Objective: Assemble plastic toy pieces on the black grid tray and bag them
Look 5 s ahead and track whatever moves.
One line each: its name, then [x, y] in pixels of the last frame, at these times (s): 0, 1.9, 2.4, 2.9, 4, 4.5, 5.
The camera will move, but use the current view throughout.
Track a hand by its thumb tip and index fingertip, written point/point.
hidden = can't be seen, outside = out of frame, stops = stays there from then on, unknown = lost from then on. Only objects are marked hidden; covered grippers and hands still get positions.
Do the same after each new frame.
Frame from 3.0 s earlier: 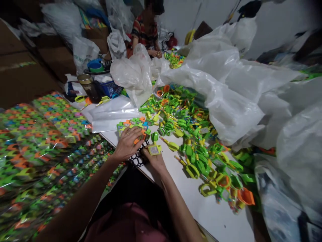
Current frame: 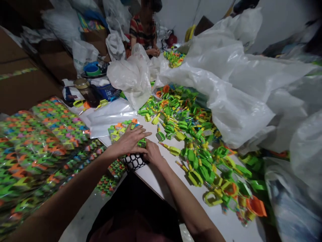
black grid tray: [130, 144] [131, 140] [127, 126] [137, 143] [138, 140] stops
left hand: [149, 153]/[150, 136] [137, 134]/[141, 126] [117, 131]/[128, 122] [140, 151]/[144, 144] [137, 147]/[142, 142] [129, 136]/[135, 131] [137, 140]/[141, 137]
right hand: [144, 150]/[142, 143] [125, 154]/[126, 149] unknown

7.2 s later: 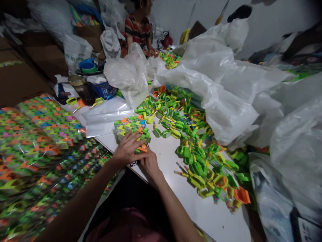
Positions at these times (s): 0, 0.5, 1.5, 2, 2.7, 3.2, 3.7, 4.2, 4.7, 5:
green toy watch: [166, 134] [166, 131] [148, 146] [148, 147] [147, 142] hidden hidden hidden hidden hidden
yellow toy watch: [150, 120] [150, 120] [150, 120] [150, 120] [150, 120] [155, 112] [163, 149] [149, 147] hidden hidden
green toy watch: hidden hidden [164, 126] [164, 126] [164, 126] [164, 126] [164, 126] [164, 126] [164, 126] [173, 139]
left hand: [146, 151]/[145, 140] [142, 149]/[141, 143] [148, 152]/[146, 140] [149, 150]/[149, 142] [150, 146]/[149, 136] [145, 148]/[145, 139] [149, 152]/[149, 139] [147, 152]/[152, 141] [149, 146]/[153, 136] [127, 123]/[127, 116]
right hand: [139, 152]/[136, 149] [170, 135]/[165, 132] [142, 151]/[140, 149] [144, 153]/[140, 149] [143, 149]/[139, 145] [156, 112]/[152, 109] [151, 151]/[149, 153] [144, 152]/[141, 147] [157, 133]/[156, 132] [163, 141]/[165, 141]

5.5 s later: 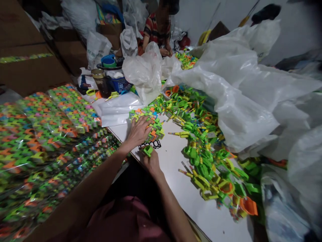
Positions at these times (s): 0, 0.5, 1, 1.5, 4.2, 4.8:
orange toy watch: hidden hidden [246, 160] [218, 149] hidden hidden
left hand: [151, 126]/[153, 120] [151, 141]/[157, 139] [152, 142]/[160, 139] [148, 131]/[152, 128] unknown
right hand: [144, 154]/[143, 151] [145, 151]/[141, 148] [241, 159]/[239, 155] [217, 155]/[215, 157] [155, 150]/[151, 148] [152, 149]/[149, 144]

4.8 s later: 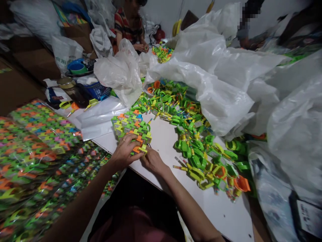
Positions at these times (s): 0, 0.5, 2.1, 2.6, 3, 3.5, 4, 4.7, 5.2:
black grid tray: [132, 134] [133, 131] hidden hidden [127, 138] [127, 135] [129, 136] [130, 134] [140, 139]
green toy watch: hidden hidden hidden hidden [156, 139] [156, 137] [161, 147] [148, 144] hidden

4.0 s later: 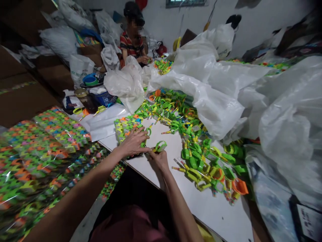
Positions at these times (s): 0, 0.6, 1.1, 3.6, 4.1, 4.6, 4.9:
black grid tray: [131, 136] [131, 133] [136, 138] hidden hidden [139, 144] [140, 145]
green toy watch: [160, 147] [148, 144] hidden hidden hidden hidden hidden
clear plastic bag: [106, 122] [106, 122] [106, 122] [110, 123] [106, 124] [104, 122] [98, 114]
left hand: [150, 148]/[149, 138] [150, 151]/[154, 139] [157, 170]/[155, 162] [118, 121]/[119, 121] [117, 123]/[120, 126] [115, 121]/[117, 124] [97, 79]/[100, 84]

